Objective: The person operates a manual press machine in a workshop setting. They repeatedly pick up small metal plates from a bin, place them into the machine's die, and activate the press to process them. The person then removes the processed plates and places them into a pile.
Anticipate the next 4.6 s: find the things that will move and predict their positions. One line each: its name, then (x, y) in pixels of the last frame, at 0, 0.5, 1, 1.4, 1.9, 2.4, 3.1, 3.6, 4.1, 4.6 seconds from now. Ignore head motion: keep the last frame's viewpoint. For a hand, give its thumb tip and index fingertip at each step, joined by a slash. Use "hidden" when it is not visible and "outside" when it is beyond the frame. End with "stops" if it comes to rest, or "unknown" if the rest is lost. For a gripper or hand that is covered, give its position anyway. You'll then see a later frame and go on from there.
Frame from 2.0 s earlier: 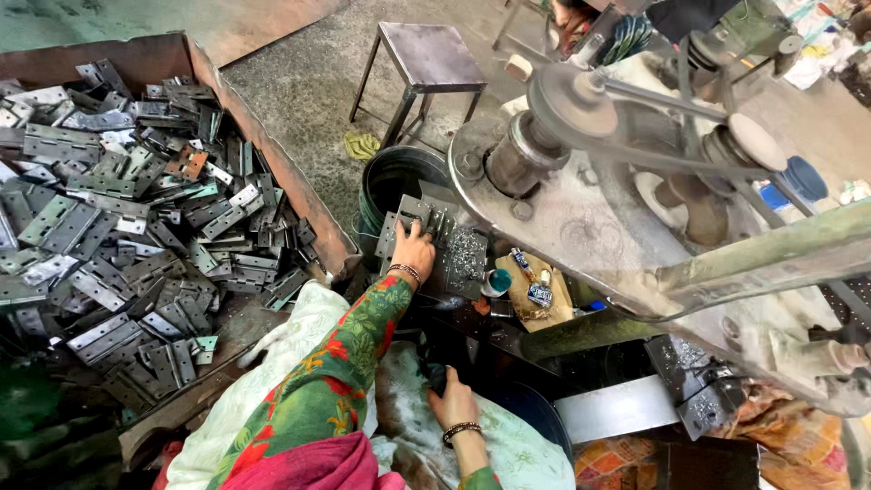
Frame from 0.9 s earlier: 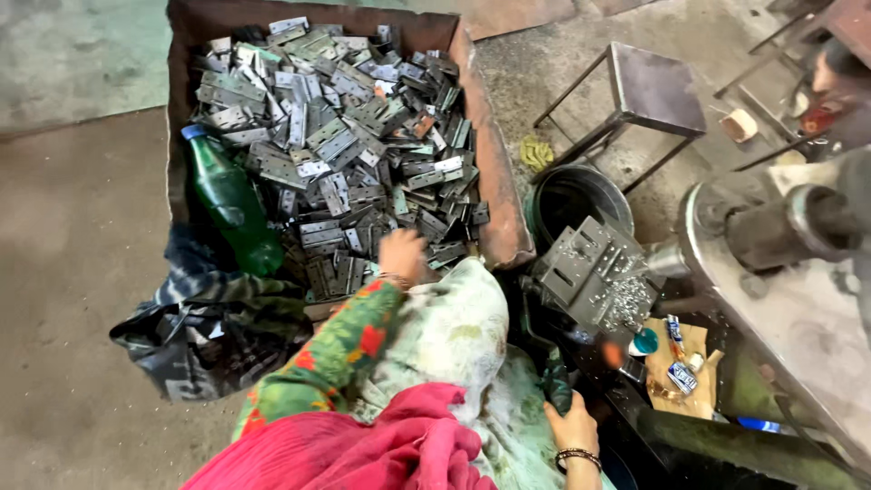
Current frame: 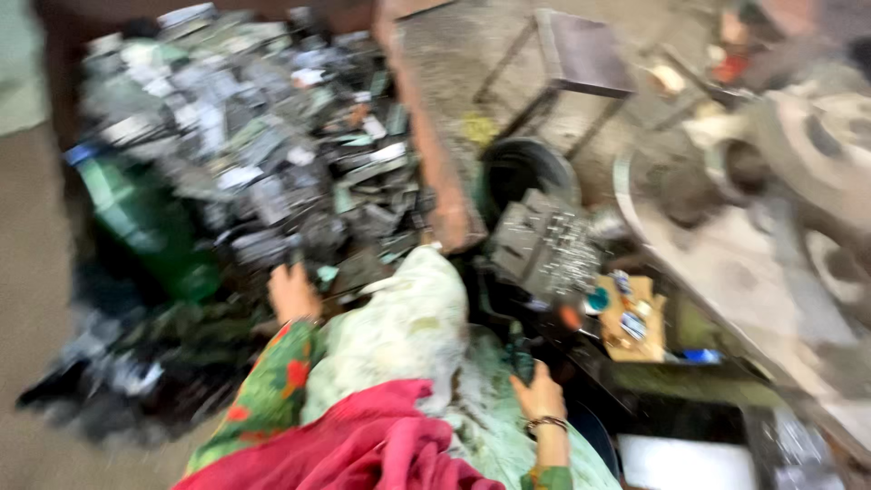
dark wrapped machine lever handle: (521, 358) (534, 364) (522, 368) (544, 357) (549, 358) (546, 356) (505, 355) (519, 361) (527, 355) (507, 355)
small steel hinge plate: (295, 259) (368, 250) (445, 240) (511, 232) (541, 258) (538, 248) (539, 239) (541, 229) stops
left hand: (306, 288)/(301, 267) (394, 201)/(387, 166) (431, 200)/(429, 178) (506, 251)/(510, 226) (534, 291)/(547, 264) (538, 269)/(534, 258) (529, 268)/(532, 256) (534, 251)/(529, 248) stops
right hand: (513, 380)/(537, 363) (508, 374)/(529, 361) (497, 373)/(513, 358) (507, 368)/(528, 355) (513, 369)/(535, 354) (511, 368)/(536, 350) (482, 375)/(502, 360) (494, 379)/(519, 360) (503, 371)/(526, 353) (485, 376)/(509, 359)

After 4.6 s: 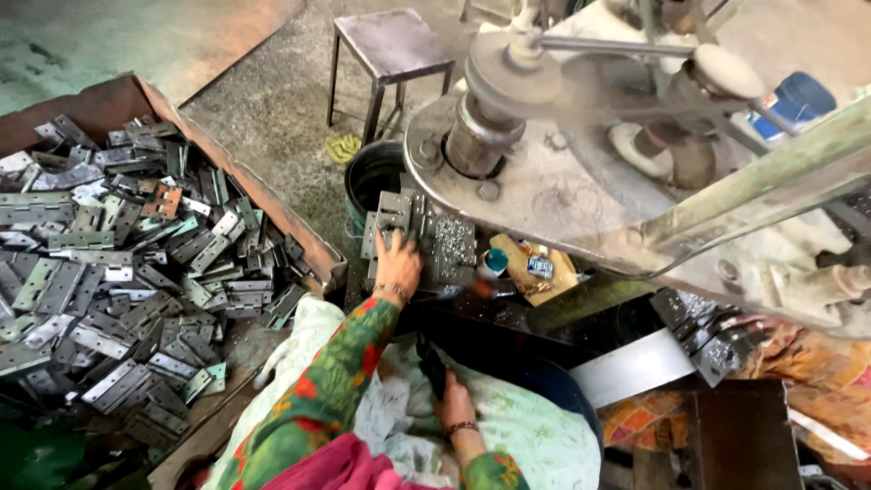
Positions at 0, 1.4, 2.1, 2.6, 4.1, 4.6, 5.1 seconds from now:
dark wrapped machine lever handle: (431, 366) (449, 359) (459, 379) (459, 379) (435, 372) (439, 374) (443, 372)
small steel hinge plate: (411, 231) (410, 284) (427, 292) (414, 265) (410, 238) (409, 236) (399, 239)
left hand: (417, 263)/(414, 258) (413, 305)/(409, 300) (415, 289)/(409, 282) (411, 278)/(410, 265) (410, 263)/(407, 259) stops
right hand: (433, 391)/(448, 363) (445, 372)/(459, 342) (456, 299)/(466, 286) (427, 293)/(422, 278) (429, 397)/(445, 368) (438, 390)/(452, 363) (443, 392)/(459, 361)

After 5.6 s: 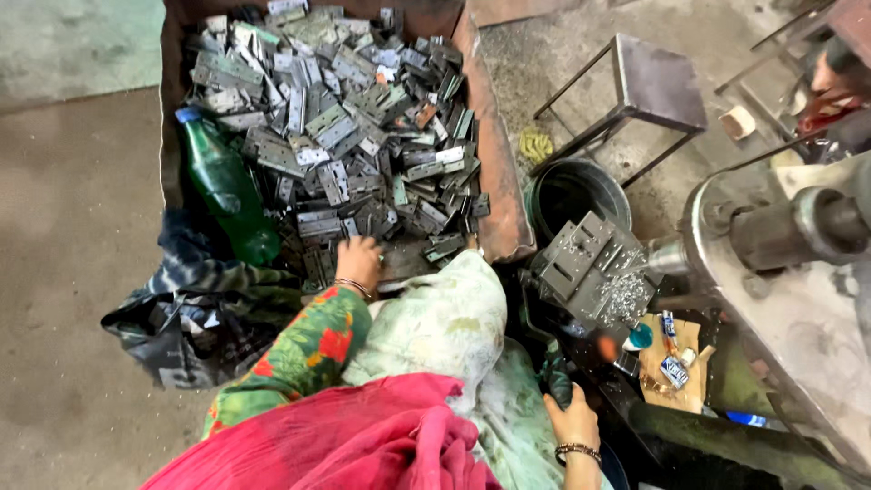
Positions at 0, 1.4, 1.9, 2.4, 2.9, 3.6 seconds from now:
dark wrapped machine lever handle: (557, 377) (540, 398) (540, 375) (545, 377) (533, 375) (509, 379)
small steel hinge plate: hidden hidden (554, 285) (560, 278) (564, 262) (567, 250)
left hand: (377, 260)/(381, 251) (452, 261)/(460, 246) (542, 304)/(557, 289) (553, 304)/(561, 288) (556, 282)/(551, 278) (557, 269)/(555, 265)
right hand: (545, 396)/(572, 382) (519, 391)/(544, 375) (516, 394)/(539, 381) (525, 385)/(552, 374) (513, 384)/(534, 381) (494, 389)/(519, 380)

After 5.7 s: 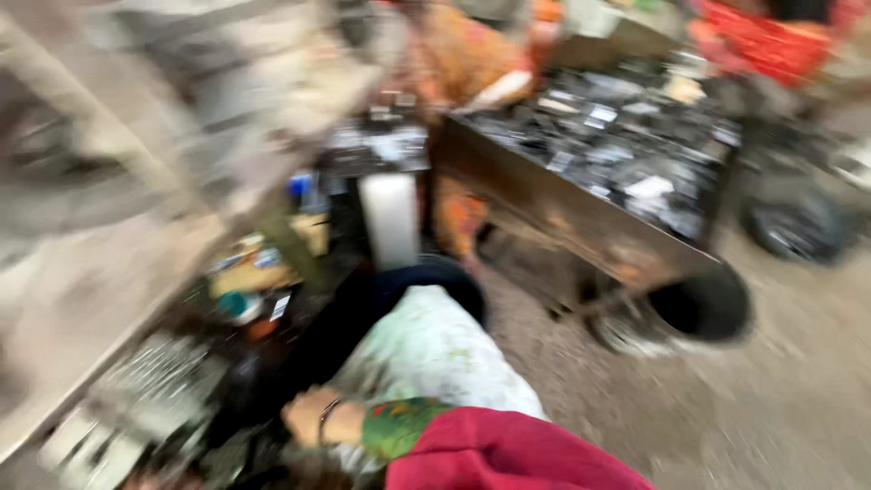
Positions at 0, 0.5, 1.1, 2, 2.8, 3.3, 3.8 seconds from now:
dark wrapped machine lever handle: hidden (323, 443) (294, 442) (327, 432) (327, 437) (329, 443) (329, 401)
small steel hinge plate: hidden (203, 423) (178, 435) (175, 425) (159, 438) (148, 429) (123, 475)
left hand: (185, 472)/(163, 464) (183, 472)/(164, 455) (206, 441)/(202, 438) (201, 432)/(204, 433) (194, 437)/(194, 435) (186, 433)/(182, 429) (175, 467)/(155, 468)
right hand: (288, 446)/(279, 417) (230, 416)/(223, 401) (315, 442)/(294, 415) (353, 439)/(339, 411) (351, 442)/(337, 413) (352, 442)/(337, 415) (347, 405)/(329, 379)

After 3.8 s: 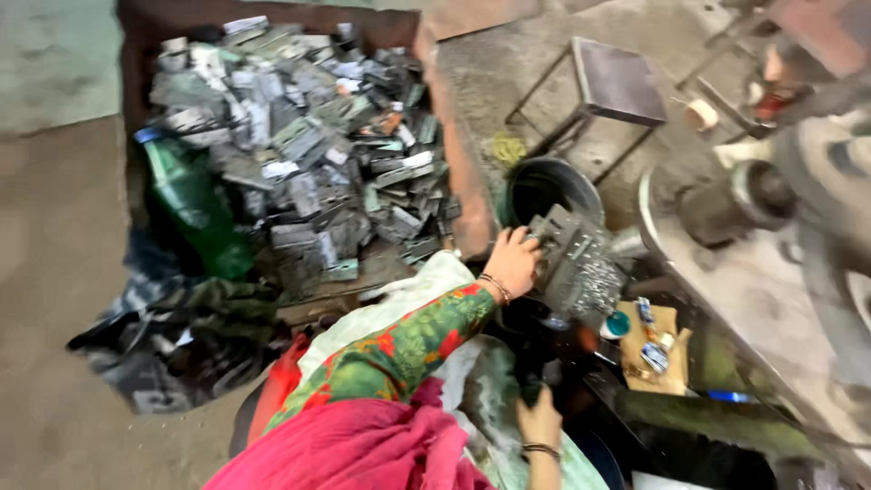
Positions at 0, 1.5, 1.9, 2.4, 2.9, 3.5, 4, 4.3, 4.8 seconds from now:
dark wrapped machine lever handle: (529, 385) (515, 382) (518, 379) (527, 376) (502, 379) (497, 374) (496, 377) (502, 379) (512, 384)
small steel hinge plate: hidden (504, 245) (529, 274) (544, 268) (551, 262) (552, 245) (564, 233) (565, 236) (531, 289)
left hand: (530, 272)/(533, 259) (506, 248)/(495, 219) (526, 293)/(534, 271) (539, 289)/(535, 287) (540, 288)/(536, 284) (543, 269)/(539, 266) (559, 254)/(553, 252) (556, 256)/(553, 253) (514, 316)/(514, 310)
right hand: (517, 397)/(541, 383) (501, 389)/(526, 374) (503, 388)/(529, 372) (510, 385)/(535, 386) (486, 392)/(513, 382) (482, 396)/(509, 385) (485, 392)/(512, 383) (488, 394)/(517, 381) (499, 392)/(525, 377)

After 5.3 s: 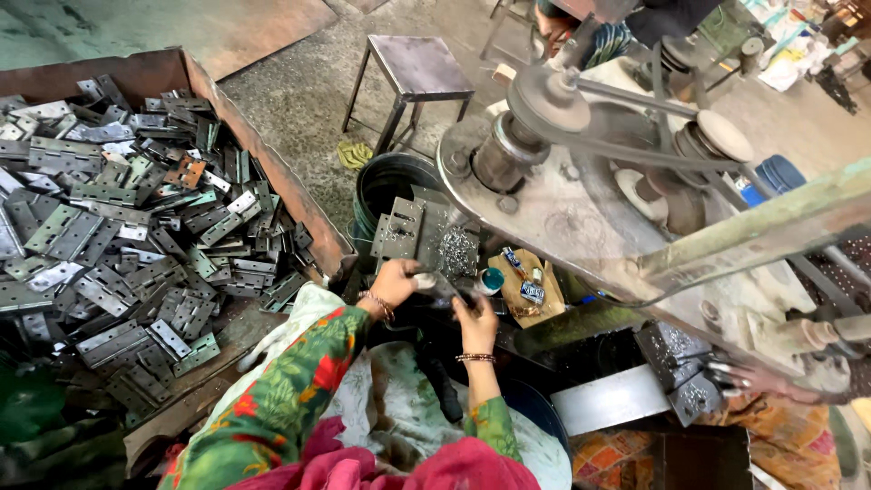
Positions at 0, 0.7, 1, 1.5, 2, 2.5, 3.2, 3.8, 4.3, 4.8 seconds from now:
dark wrapped machine lever handle: (446, 395) (434, 362) (418, 377) (420, 376) (421, 376) (450, 364) (447, 354) (440, 361) (440, 359) (439, 366)
small steel hinge plate: (438, 284) (420, 256) (417, 252) (424, 240) (424, 224) (405, 232) hidden hidden hidden hidden
left hand: (425, 280)/(422, 267) (419, 276)/(417, 274) (418, 276)/(416, 273) (424, 261)/(422, 257) (424, 248)/(423, 243) (407, 263)/(408, 253) (245, 303)/(243, 300) (412, 285)/(423, 273) (428, 281)/(421, 273) (428, 267)/(424, 268)
right hand: (455, 299)/(464, 290) (430, 378)/(445, 349) (416, 396)/(436, 367) (413, 398)/(436, 371) (417, 391)/(438, 367) (443, 377)/(458, 354) (443, 378)/(459, 356) (432, 375)/(452, 353) (431, 372)/(451, 348) (431, 382)/(449, 356)

